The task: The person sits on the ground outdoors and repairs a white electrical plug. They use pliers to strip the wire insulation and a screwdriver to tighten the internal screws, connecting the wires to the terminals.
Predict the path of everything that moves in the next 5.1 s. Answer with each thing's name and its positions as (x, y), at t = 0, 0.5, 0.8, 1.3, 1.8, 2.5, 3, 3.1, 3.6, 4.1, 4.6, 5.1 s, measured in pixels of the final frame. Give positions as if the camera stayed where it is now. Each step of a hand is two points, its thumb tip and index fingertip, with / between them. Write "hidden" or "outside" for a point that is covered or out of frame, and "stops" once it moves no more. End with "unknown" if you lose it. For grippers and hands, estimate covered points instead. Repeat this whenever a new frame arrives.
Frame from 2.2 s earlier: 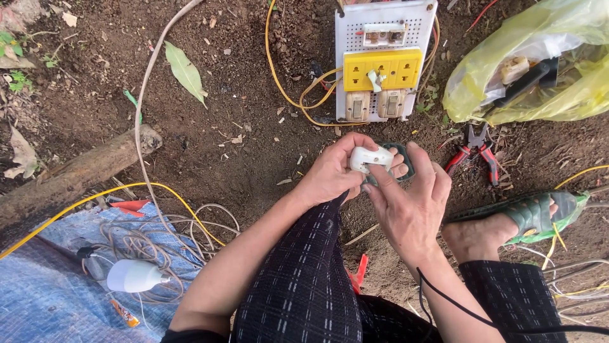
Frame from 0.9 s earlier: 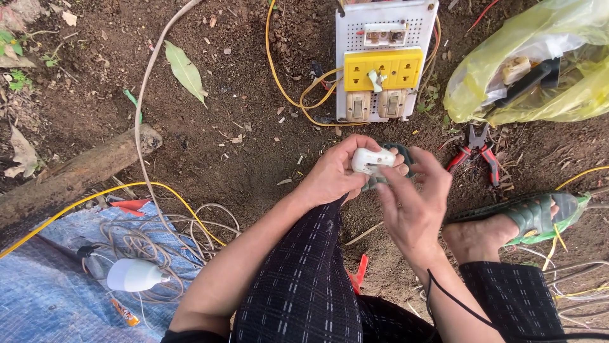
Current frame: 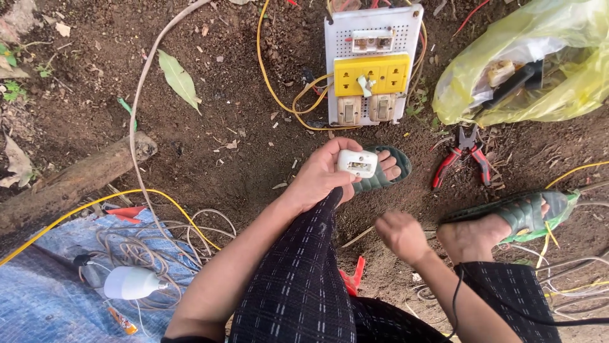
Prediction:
white electrical plug: (357, 163) (361, 163) (361, 162) (380, 172) (389, 181) (385, 180) (381, 177) (382, 176) (388, 181) stops
thin wooden stick: (358, 236) (357, 240) (375, 240) (454, 239) (518, 239) (509, 233) (537, 254) (544, 255) (544, 212) (541, 209) (552, 206) (542, 216)
left hand: (352, 177)/(358, 147) (353, 178)/(362, 149) (355, 176)/(363, 147) (366, 194)/(388, 162) (376, 205)/(400, 168) (374, 203)/(395, 168) (370, 198)/(391, 164) (371, 197)/(392, 163) (376, 205)/(398, 169) stops
right hand: (379, 222)/(380, 225) (364, 241)/(363, 241) (363, 241)/(362, 241) (426, 228)/(432, 217) (511, 206)/(490, 186) (496, 243)/(497, 240) (535, 257)/(528, 256) (548, 257)/(546, 236) (533, 218)/(545, 224) (532, 208)/(538, 239) (549, 203)/(548, 193) (534, 202)/(540, 200)

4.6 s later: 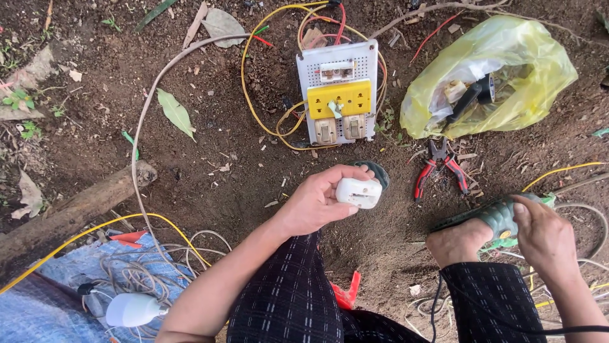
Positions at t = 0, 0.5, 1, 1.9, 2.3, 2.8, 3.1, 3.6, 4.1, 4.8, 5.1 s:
white electrical plug: (359, 192) (359, 193) (366, 204) outside outside outside stops
thin wooden stick: (497, 202) (481, 209) (485, 218) outside outside outside outside outside outside outside outside
left hand: (350, 215)/(365, 182) (349, 216)/(366, 181) (353, 230)/(375, 193) outside outside outside outside outside outside outside outside
right hand: (517, 205)/(517, 196) (500, 204)/(506, 203) (507, 221)/(514, 211) outside outside outside outside outside outside outside outside

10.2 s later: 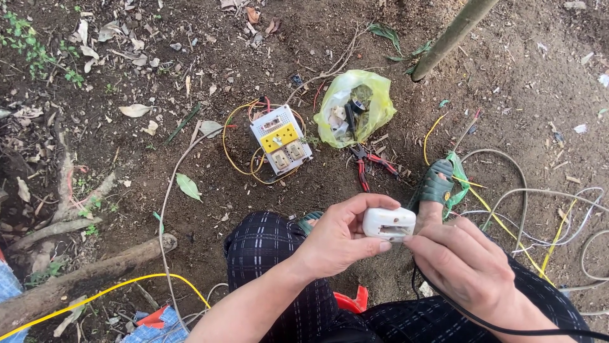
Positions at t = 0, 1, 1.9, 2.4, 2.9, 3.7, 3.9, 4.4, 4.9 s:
right hand: (415, 244)/(410, 237) (411, 258)/(404, 244) (412, 252)/(405, 238) (415, 244)/(411, 236) (416, 240)/(414, 236) (415, 250)/(410, 238) (416, 249)/(412, 238) (416, 270)/(398, 242) (416, 259)/(410, 239)

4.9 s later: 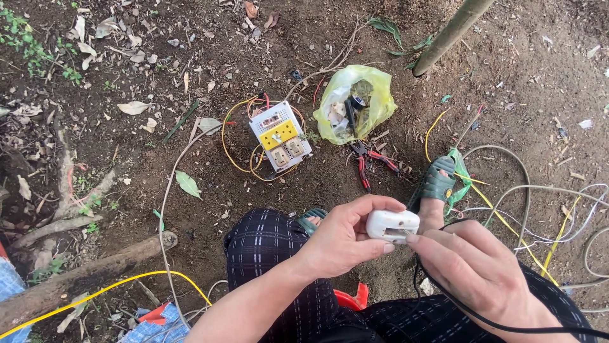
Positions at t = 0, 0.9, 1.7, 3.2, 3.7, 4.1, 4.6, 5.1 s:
right hand: (418, 257)/(412, 238) (408, 255)/(398, 238) (417, 247)/(408, 232) (414, 257)/(407, 240) (414, 256)/(404, 238) (410, 242)/(406, 234) (415, 256)/(407, 241) (424, 264)/(409, 245)

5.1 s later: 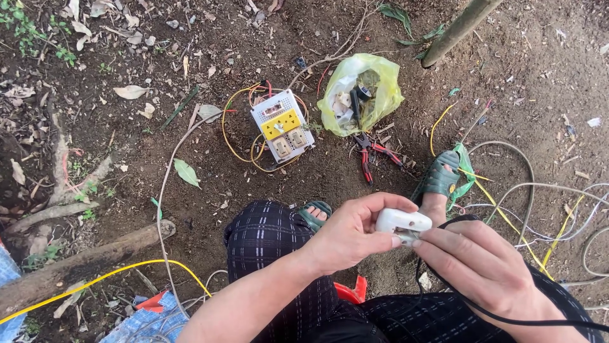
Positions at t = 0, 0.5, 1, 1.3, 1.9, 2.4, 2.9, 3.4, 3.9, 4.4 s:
thin wooden stick: (407, 238) (412, 244) (405, 242) (413, 245) (418, 242) (417, 243) (419, 245) (408, 243) (419, 246) (416, 245)
right hand: (431, 264)/(417, 243) (427, 258)/(424, 249) (417, 256)/(415, 246) (427, 261)/(425, 253) (431, 273)/(419, 254) (429, 270)/(424, 252) (431, 268)/(428, 255) (421, 260)/(418, 252) (431, 258)/(432, 250) (428, 254)/(430, 249)

